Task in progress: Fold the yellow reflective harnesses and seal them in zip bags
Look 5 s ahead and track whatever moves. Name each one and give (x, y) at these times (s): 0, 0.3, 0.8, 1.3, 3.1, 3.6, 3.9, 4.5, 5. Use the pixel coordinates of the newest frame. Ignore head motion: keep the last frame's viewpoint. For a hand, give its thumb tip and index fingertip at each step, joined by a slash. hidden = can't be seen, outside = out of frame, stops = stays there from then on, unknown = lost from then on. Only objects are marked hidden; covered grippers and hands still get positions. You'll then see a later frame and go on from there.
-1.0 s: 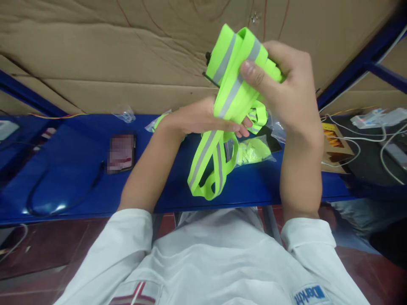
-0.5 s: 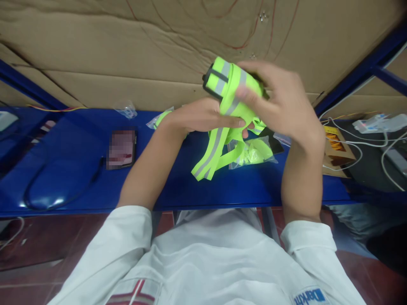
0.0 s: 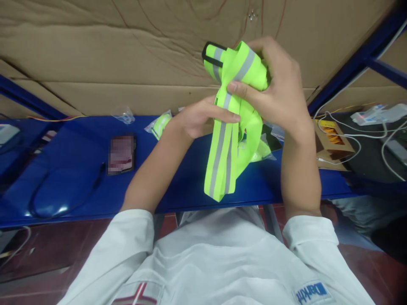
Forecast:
yellow reflective harness: (237, 93) (242, 75) (250, 87) (233, 96) (219, 68) (273, 92) (291, 100) (314, 110) (285, 119)
clear zip bag: (277, 133) (277, 133) (277, 133) (277, 133) (277, 133) (277, 133) (277, 133) (291, 127) (269, 90)
left hand: (240, 120)/(245, 113) (239, 116)/(244, 115) (246, 135)/(250, 117) (243, 124)/(248, 106) (229, 71)/(210, 56) (229, 114)/(232, 104) (225, 136)/(224, 131) (281, 132)/(287, 131) (257, 103)/(254, 106)
right hand: (234, 84)/(235, 64) (233, 69)/(243, 43) (259, 42)/(254, 72) (238, 74)/(231, 77) (216, 89)/(223, 73) unknown

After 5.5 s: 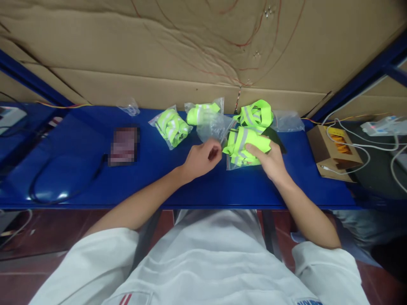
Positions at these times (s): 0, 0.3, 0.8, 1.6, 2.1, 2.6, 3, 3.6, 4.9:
yellow reflective harness: (247, 146) (254, 148) (235, 173) (238, 182) (238, 212) (258, 143) (244, 153) (238, 161) (205, 171)
clear zip bag: (214, 128) (214, 134) (216, 143) (218, 152) (201, 161) (205, 151) (203, 157) (204, 162) (205, 169)
left hand: (220, 149)/(218, 148) (221, 156)/(223, 151) (227, 152)/(218, 153) (221, 186)/(237, 151) (230, 197)/(248, 164) (226, 169)/(233, 133) (230, 169)/(230, 131) (230, 175)/(238, 141) (225, 176)/(231, 151)
right hand: (247, 145)/(250, 141) (257, 150)/(252, 141) (236, 184)/(227, 165) (241, 191)/(230, 175) (248, 222)/(228, 208) (263, 143)/(257, 137) (243, 155)/(245, 144) (237, 154)/(239, 149) (227, 171)/(220, 172)

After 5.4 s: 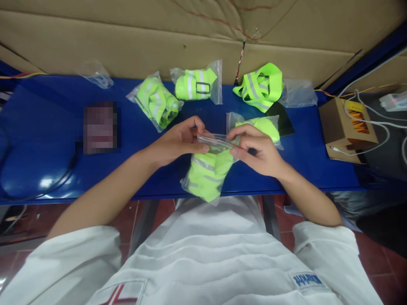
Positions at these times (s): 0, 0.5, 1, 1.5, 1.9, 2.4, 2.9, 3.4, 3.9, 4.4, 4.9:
yellow reflective harness: (209, 172) (210, 164) (204, 167) (205, 168) (208, 171) (209, 175) (213, 180) stops
clear zip bag: (209, 167) (210, 160) (205, 160) (206, 161) (208, 165) (209, 168) (211, 175) stops
left hand: (212, 149)/(198, 134) (209, 126)/(215, 134) (210, 130)/(209, 134) (211, 131)/(212, 133) (216, 136)/(216, 140) (219, 138)/(219, 141) (219, 139)/(222, 147) (222, 145)/(222, 149) (221, 147)/(218, 147) stops
right hand: (231, 152)/(246, 156) (233, 140)/(235, 128) (233, 148)/(246, 152) (230, 148)/(235, 149) (226, 147)/(230, 148) (223, 157)/(226, 148) (219, 155)/(226, 151) (221, 154)/(225, 153) stops

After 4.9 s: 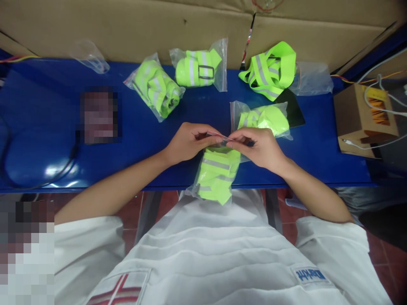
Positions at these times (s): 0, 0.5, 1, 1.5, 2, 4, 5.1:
yellow reflective harness: (217, 175) (218, 175) (217, 178) (218, 178) (216, 178) (163, 97) (163, 97)
clear zip bag: (216, 170) (217, 171) (216, 174) (217, 174) (215, 174) (163, 94) (163, 94)
bagged yellow harness: (263, 119) (263, 119) (263, 119) (263, 119) (263, 119) (260, 123) (224, 123)
right hand: (226, 145)/(227, 144) (227, 144)/(228, 146) (225, 149)/(228, 147) (224, 147)/(227, 147) (224, 148)/(226, 148) (257, 121)/(256, 109) (263, 102)/(267, 72)

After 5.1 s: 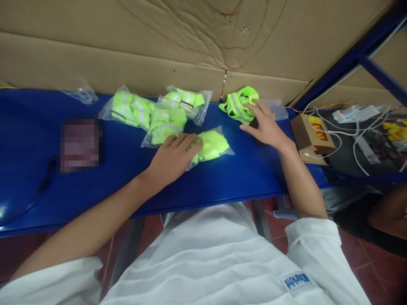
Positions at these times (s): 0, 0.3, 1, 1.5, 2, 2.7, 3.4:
bagged yellow harness: (209, 146) (180, 106) stops
yellow reflective harness: (240, 104) (242, 96) (257, 120) (222, 123) (216, 135) (226, 147) (222, 146)
left hand: (185, 154)/(202, 149) (165, 131)/(174, 113) (200, 146)/(197, 146) (163, 116)/(159, 124) (207, 105)/(223, 125) (208, 148)/(214, 131) unknown
right hand: (239, 127)/(239, 107) (253, 91)/(251, 86) (294, 75)/(274, 73) (274, 115)/(283, 96) (207, 154)/(205, 146) (224, 134)/(222, 128) (207, 200)/(197, 173)

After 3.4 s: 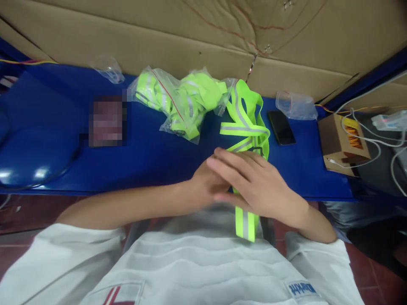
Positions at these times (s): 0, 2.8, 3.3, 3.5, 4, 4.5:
yellow reflective harness: (245, 140) hidden hidden hidden (250, 151) (236, 145)

